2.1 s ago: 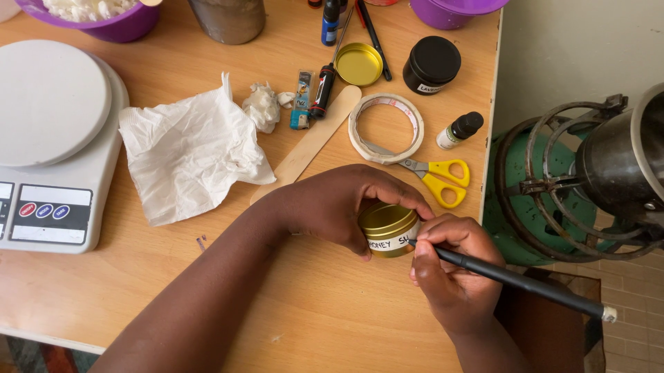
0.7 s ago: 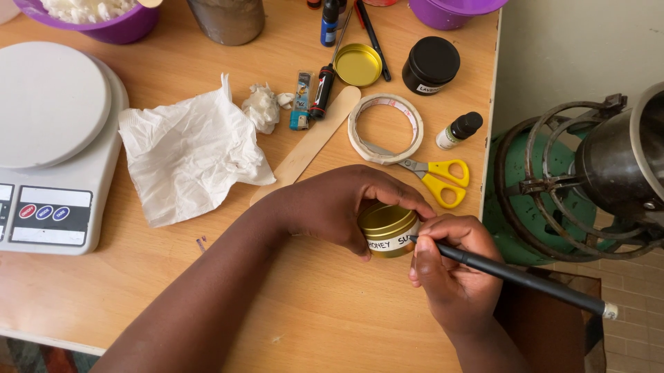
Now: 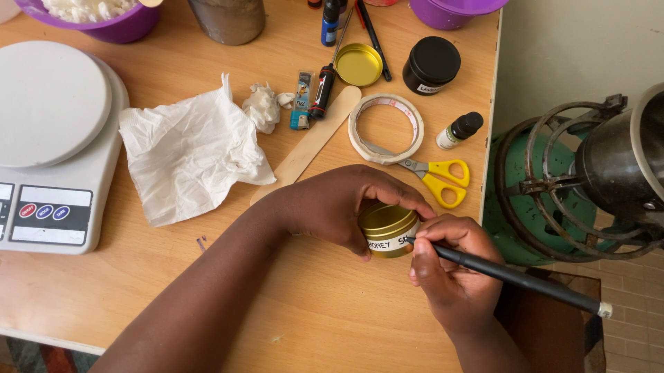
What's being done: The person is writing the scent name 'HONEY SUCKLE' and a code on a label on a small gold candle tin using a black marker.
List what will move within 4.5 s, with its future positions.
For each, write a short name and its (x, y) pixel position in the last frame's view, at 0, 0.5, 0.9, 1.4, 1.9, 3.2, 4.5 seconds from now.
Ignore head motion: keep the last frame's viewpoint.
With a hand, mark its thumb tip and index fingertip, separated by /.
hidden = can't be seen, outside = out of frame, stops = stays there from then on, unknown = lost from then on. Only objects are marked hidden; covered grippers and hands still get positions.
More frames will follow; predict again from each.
long black marker with white end: (508, 275) (509, 275) (513, 273) (531, 273) (526, 276) (511, 269) (514, 271)
right hand: (421, 241)/(425, 241) (420, 242)/(424, 241) (424, 239)/(430, 241) (446, 239)/(449, 242) (444, 242)/(445, 240) (423, 238)/(429, 238) (424, 240)/(430, 245)

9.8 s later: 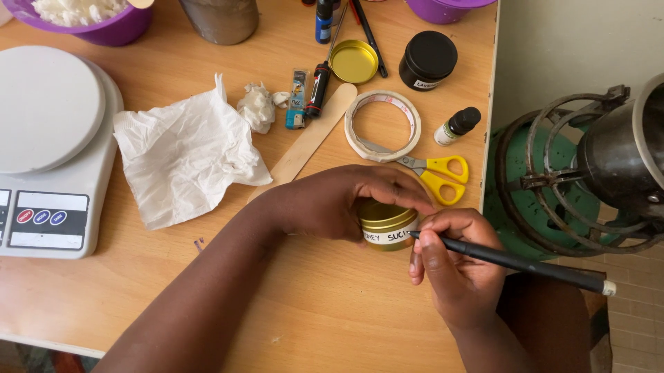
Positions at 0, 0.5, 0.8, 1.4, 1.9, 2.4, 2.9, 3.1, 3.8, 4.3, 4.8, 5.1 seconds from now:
long black marker with white end: (513, 261) (511, 264) (510, 266) (510, 268) (512, 264) (513, 268) (511, 266) (510, 268) (511, 268) (515, 274) (524, 271) (549, 273)
left hand: (394, 249)/(436, 217) (379, 247)/(428, 218) (378, 248)/(428, 220) (374, 247)/(427, 219) (371, 247)/(427, 218) (366, 246)/(427, 218) (368, 248)/(426, 221) (378, 247)/(426, 218) (367, 247)/(426, 219) (380, 248)/(428, 222) (373, 249)/(432, 211) (371, 251)/(432, 206)
right hand: (426, 236)/(430, 236) (423, 236)/(429, 236) (423, 235)/(428, 235) (421, 238)/(426, 240) (423, 237)/(428, 239) (422, 237)/(428, 239) (422, 238)/(427, 240) (420, 237)/(425, 239) (421, 239)/(426, 241) (423, 239)/(430, 238) (438, 241)/(441, 241) (496, 218)/(486, 207)

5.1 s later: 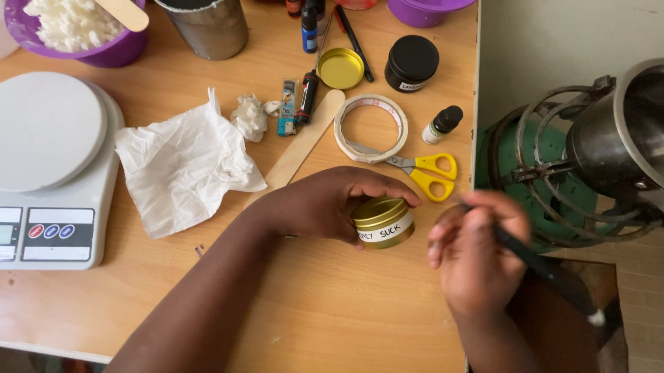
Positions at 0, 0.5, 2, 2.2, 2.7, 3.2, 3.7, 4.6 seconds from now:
long black marker with white end: (531, 261) (489, 141) (511, 267) (489, 282) (501, 260) stops
left hand: (363, 250)/(418, 203) (361, 251)/(417, 210) (370, 249)/(417, 220) (370, 251)/(417, 224) (383, 249)/(417, 222) (374, 247)/(416, 214) (378, 248)/(417, 217) (381, 251)/(419, 217)
right hand: (479, 211)/(470, 201) (442, 131)/(447, 100) (441, 235)/(430, 229) (417, 246)/(420, 236) (420, 241)/(420, 240) (414, 239)/(418, 235) stops

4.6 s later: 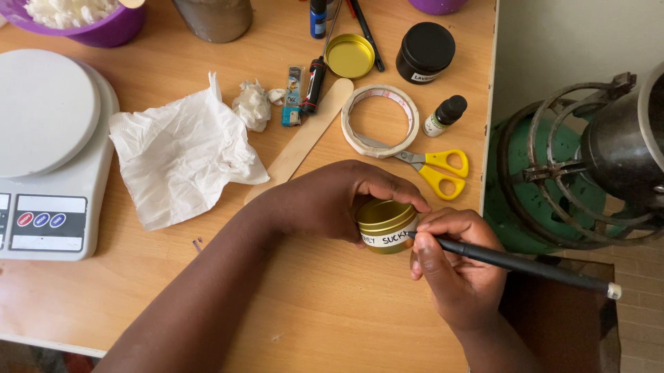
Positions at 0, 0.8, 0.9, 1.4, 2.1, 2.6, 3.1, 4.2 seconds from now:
left hand: (387, 250)/(430, 217) (377, 243)/(424, 230) (374, 243)/(427, 225) (387, 248)/(427, 225) (393, 252)/(429, 223) (396, 254)/(429, 223) (377, 247)/(428, 214) (382, 249)/(427, 218)

